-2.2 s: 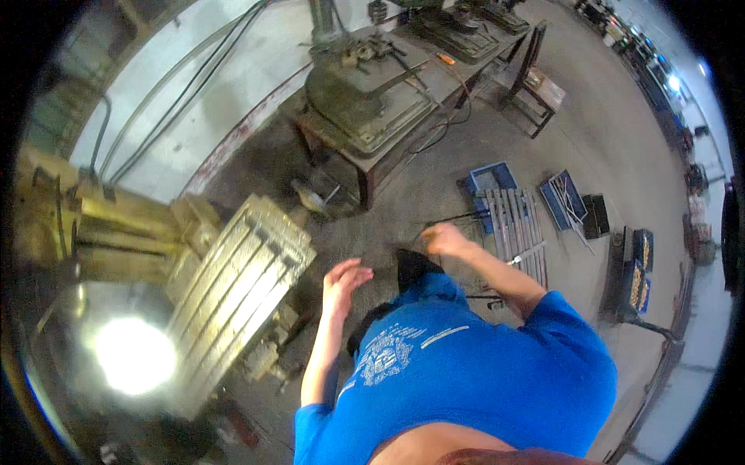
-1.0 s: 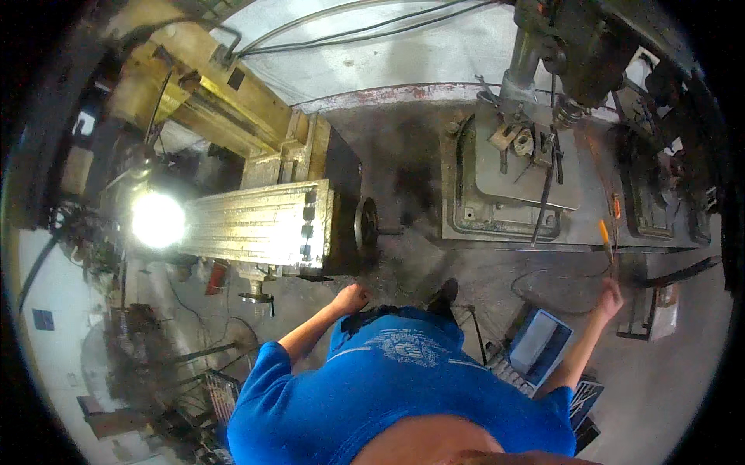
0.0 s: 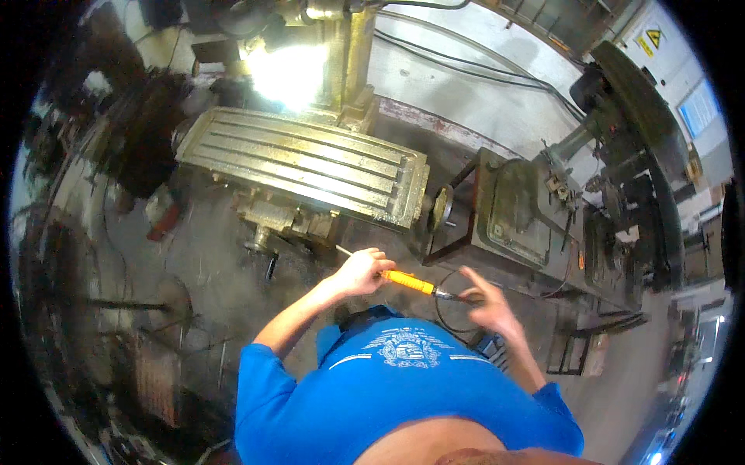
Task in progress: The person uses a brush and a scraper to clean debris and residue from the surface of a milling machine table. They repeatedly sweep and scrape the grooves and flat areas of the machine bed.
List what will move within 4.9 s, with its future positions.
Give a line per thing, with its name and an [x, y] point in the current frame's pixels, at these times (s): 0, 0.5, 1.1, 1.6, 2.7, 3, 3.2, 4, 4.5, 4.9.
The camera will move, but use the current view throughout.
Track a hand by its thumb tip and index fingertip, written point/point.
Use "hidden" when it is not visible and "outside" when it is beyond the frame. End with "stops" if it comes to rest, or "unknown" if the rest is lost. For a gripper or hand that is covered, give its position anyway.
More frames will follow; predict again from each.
orange air blow gun with hose: [402, 279] [392, 271] hidden hidden [403, 139] [422, 255] [436, 231] [434, 209] [421, 224] [312, 187]
left hand: [387, 280]/[394, 267] [379, 277]/[381, 262] [245, 321]/[240, 312] [255, 356]/[255, 351] [219, 339]/[222, 336] [210, 334]/[212, 330] [220, 323]/[224, 318] [228, 352]/[230, 347] [231, 367]/[232, 365] [195, 319]/[197, 317]
right hand: [469, 312]/[467, 272] [410, 286]/[401, 276] [375, 104]/[367, 91] [353, 97]/[352, 92] [394, 155]/[405, 155] [411, 283]/[423, 277] [419, 261]/[432, 255] [428, 233]/[437, 229] [401, 249]/[413, 252] [296, 208]/[296, 181]

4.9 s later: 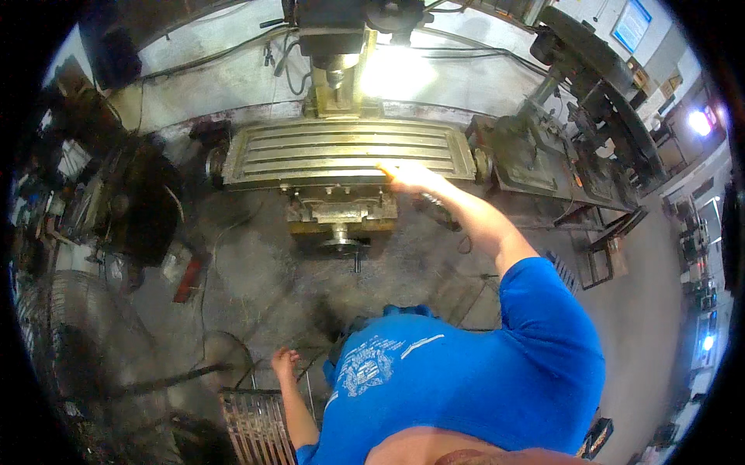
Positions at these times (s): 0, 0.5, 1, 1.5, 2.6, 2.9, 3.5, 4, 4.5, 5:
orange air blow gun with hose: [388, 171] [435, 141] [377, 133] [309, 164] [262, 153] [333, 133] [442, 124] [466, 131] [459, 171] [274, 158]
left hand: [289, 352]/[289, 349] [306, 379]/[306, 377] [309, 378]/[310, 377] [312, 373]/[308, 371] [301, 375]/[300, 369] [297, 348]/[294, 342] [307, 360]/[303, 355] [310, 353]/[305, 348] [282, 332]/[282, 325] [251, 302]/[252, 294]
right hand: [396, 185]/[382, 165] [439, 146]/[446, 152] [373, 131]/[383, 143] [318, 179]/[326, 178] [268, 162]/[278, 160] [335, 146]/[344, 149] [445, 122]/[442, 124] [470, 142]/[474, 144] [461, 183]/[470, 188] [278, 170]/[290, 174]

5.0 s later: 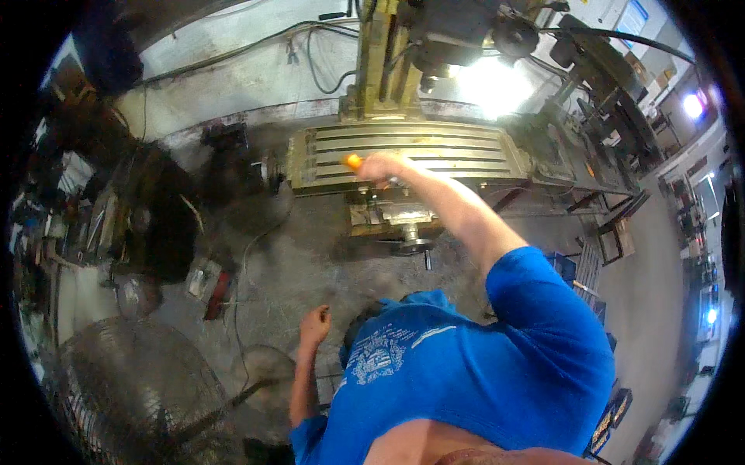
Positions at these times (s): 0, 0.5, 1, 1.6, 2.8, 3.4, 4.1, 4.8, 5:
orange air blow gun with hose: [354, 163] [339, 144] [328, 150] [349, 127] [499, 132] [433, 141] [357, 179] [308, 158] [311, 173]
left hand: [328, 316]/[326, 307] [319, 345]/[314, 339] [334, 341]/[329, 333] [330, 363]/[324, 356] [326, 361]/[322, 355] [324, 360]/[321, 354] [338, 378]/[334, 374] [326, 378]/[320, 371] [319, 378]/[312, 370]
right hand: [361, 175]/[372, 179] [349, 154]/[355, 156] [342, 156]/[345, 154] [357, 136]/[364, 135] [512, 132]/[504, 134] [438, 144]/[444, 152] [377, 185]/[380, 174] [322, 170]/[328, 164] [323, 179]/[328, 172]

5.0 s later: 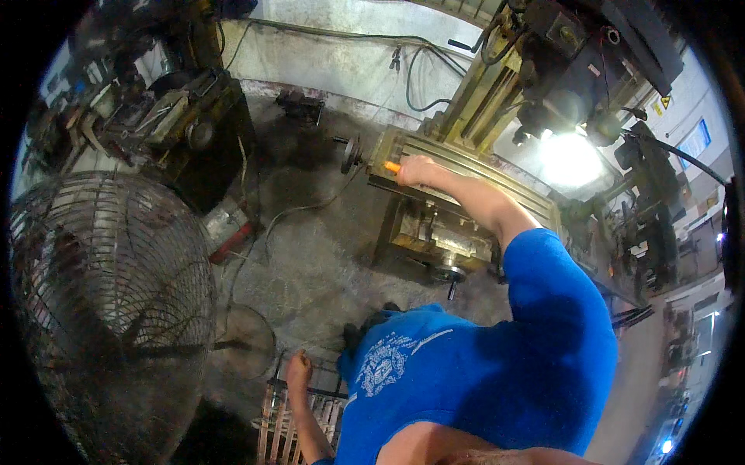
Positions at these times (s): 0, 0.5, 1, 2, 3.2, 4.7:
orange air blow gun with hose: [392, 167] [469, 207] [555, 238] [472, 196] [412, 160] [562, 211]
left hand: [309, 360]/[304, 350] [305, 356]/[302, 347] [315, 340]/[312, 332] [367, 331]/[362, 324] [318, 310]/[317, 302] [329, 293]/[326, 288]
right hand: [402, 177]/[407, 173] [472, 218]/[473, 224] [554, 233]/[555, 240] [478, 204]/[473, 206] [418, 172]/[423, 174] [563, 221]/[564, 225]

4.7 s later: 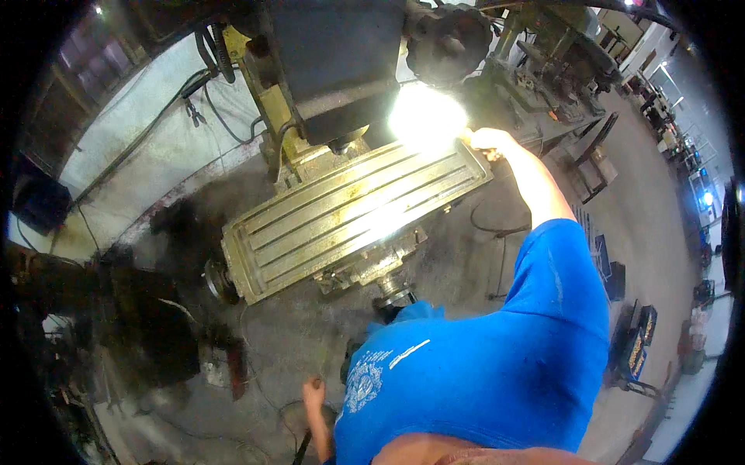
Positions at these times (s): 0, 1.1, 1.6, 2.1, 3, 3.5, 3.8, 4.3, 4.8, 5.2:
orange air blow gun with hose: [468, 137] [420, 151] [354, 183] [295, 215] [290, 277] [335, 315] [355, 349] [471, 215] [409, 293] [443, 259]
left hand: [322, 383]/[317, 378] [317, 402]/[313, 398] [339, 412]/[337, 411] [330, 398]/[324, 393] [317, 380]/[315, 376] [307, 336]/[303, 330] [309, 316]/[309, 311] [314, 378]/[311, 375] [309, 367]/[309, 364] [312, 387]/[311, 382]
right hand: [475, 148]/[481, 152] [430, 142]/[430, 149] [427, 151]/[432, 155] [313, 219]/[320, 220] [311, 288]/[312, 281] [357, 321]/[359, 313] [385, 352]/[381, 344] [478, 233]/[485, 226] [424, 308]/[429, 300] [447, 273]/[455, 272]

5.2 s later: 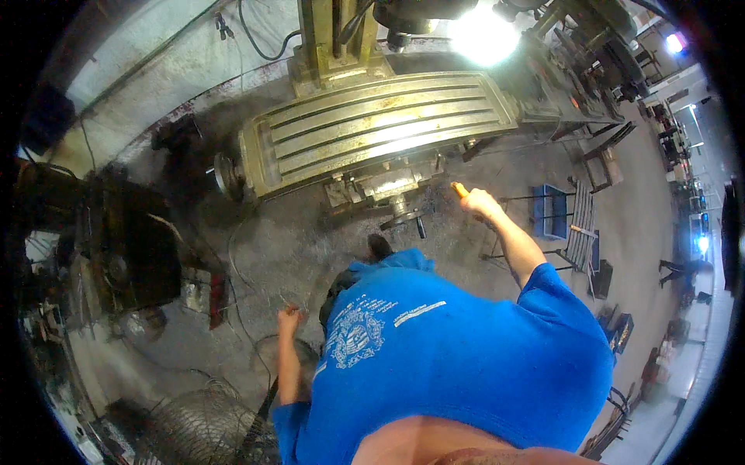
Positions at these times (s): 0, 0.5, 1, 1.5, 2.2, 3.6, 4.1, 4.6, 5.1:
orange air blow gun with hose: [461, 191] [401, 213] [353, 214] [448, 204] [447, 183] [364, 161] [458, 93] [484, 195] [478, 220]
left hand: [298, 313]/[298, 308] [299, 306]/[298, 301] [299, 318]/[298, 313] [299, 302]/[300, 299] [361, 275]/[359, 269] [358, 263]/[357, 256] [351, 303]/[349, 297] [395, 235]/[393, 228] [437, 169]/[431, 162]
right hand: [463, 205]/[470, 207] [409, 225]/[419, 221] [362, 224]/[368, 223] [455, 219]/[459, 222] [452, 198]/[451, 195] [378, 175]/[383, 167] [461, 99]/[456, 94] [495, 213]/[496, 212] [485, 232]/[482, 234]

